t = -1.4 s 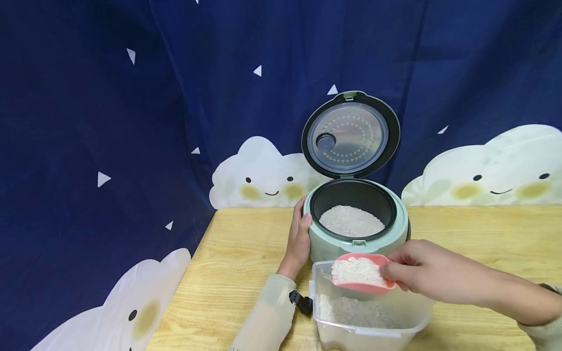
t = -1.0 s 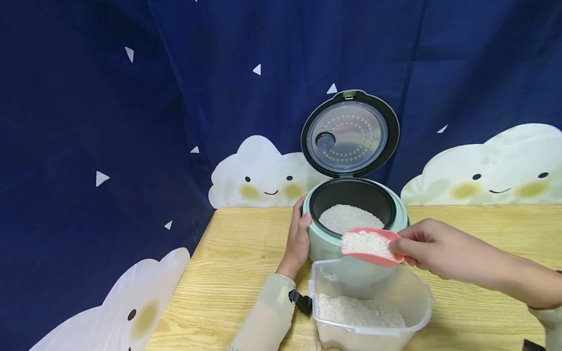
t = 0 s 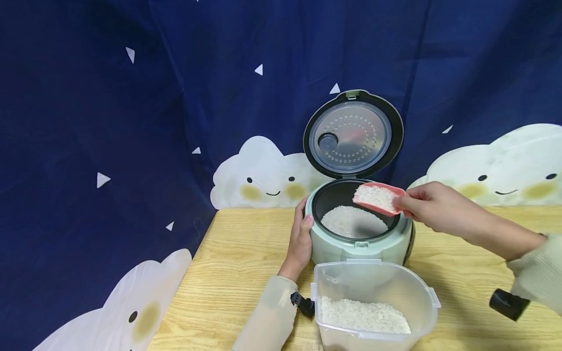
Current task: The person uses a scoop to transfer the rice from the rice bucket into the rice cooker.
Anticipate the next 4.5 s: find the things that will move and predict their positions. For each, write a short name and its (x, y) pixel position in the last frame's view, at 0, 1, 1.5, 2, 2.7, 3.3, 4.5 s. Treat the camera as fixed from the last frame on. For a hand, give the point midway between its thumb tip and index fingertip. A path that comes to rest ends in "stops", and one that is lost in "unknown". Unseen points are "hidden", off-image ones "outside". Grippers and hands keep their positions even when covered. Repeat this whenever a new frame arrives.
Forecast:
pink plastic rice scoop: (383, 199) (374, 197) (376, 188) (378, 183) (379, 189) (377, 217) (370, 287)
right hand: (402, 211) (390, 209) (391, 201) (397, 196) (401, 201) (401, 230) (393, 296)

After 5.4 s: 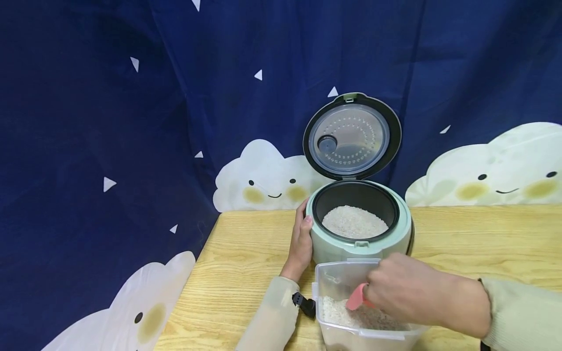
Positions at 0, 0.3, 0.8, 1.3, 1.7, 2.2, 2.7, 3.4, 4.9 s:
pink plastic rice scoop: (358, 297) (365, 308) (365, 312) (365, 316) (366, 315) (362, 315) (360, 314) (353, 311) hidden
right hand: (385, 299) (377, 305) (381, 310) (376, 316) (375, 318) (373, 318) (373, 315) (368, 316) unknown

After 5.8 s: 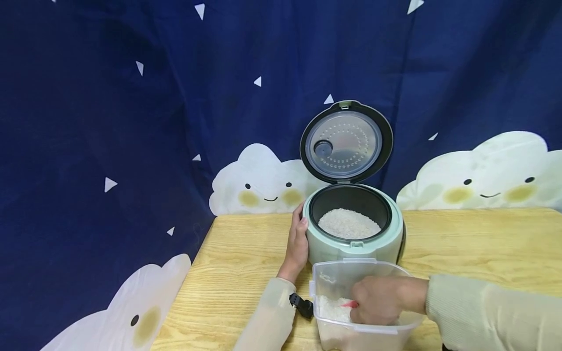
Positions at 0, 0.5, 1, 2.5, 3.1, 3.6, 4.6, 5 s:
pink plastic rice scoop: (350, 306) (348, 303) (348, 304) (349, 299) (351, 297) (351, 288) (364, 256) (371, 233)
right hand: (366, 318) (365, 315) (365, 314) (370, 301) (371, 298) (372, 291) (383, 260) (391, 238)

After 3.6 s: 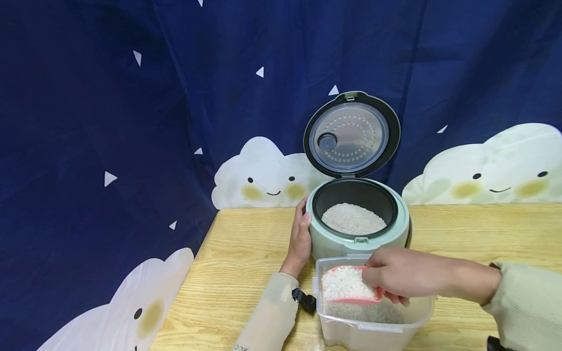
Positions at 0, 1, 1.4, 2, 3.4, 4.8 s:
pink plastic rice scoop: (355, 286) (369, 254) (376, 229) (387, 200) (383, 188) (379, 181)
right hand: (377, 289) (389, 258) (397, 235) (408, 208) (396, 199) (395, 188)

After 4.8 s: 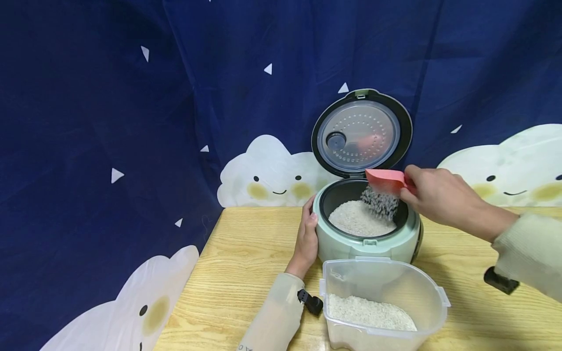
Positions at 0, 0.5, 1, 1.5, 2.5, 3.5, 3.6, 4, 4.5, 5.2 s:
pink plastic rice scoop: (389, 181) (388, 182) (389, 185) (383, 202) (374, 274) (377, 307) (375, 309) (367, 308) (363, 308) (361, 306)
right hand: (406, 189) (406, 192) (410, 194) (407, 214) (397, 279) (396, 304) (390, 305) (384, 307) (380, 308) (375, 311)

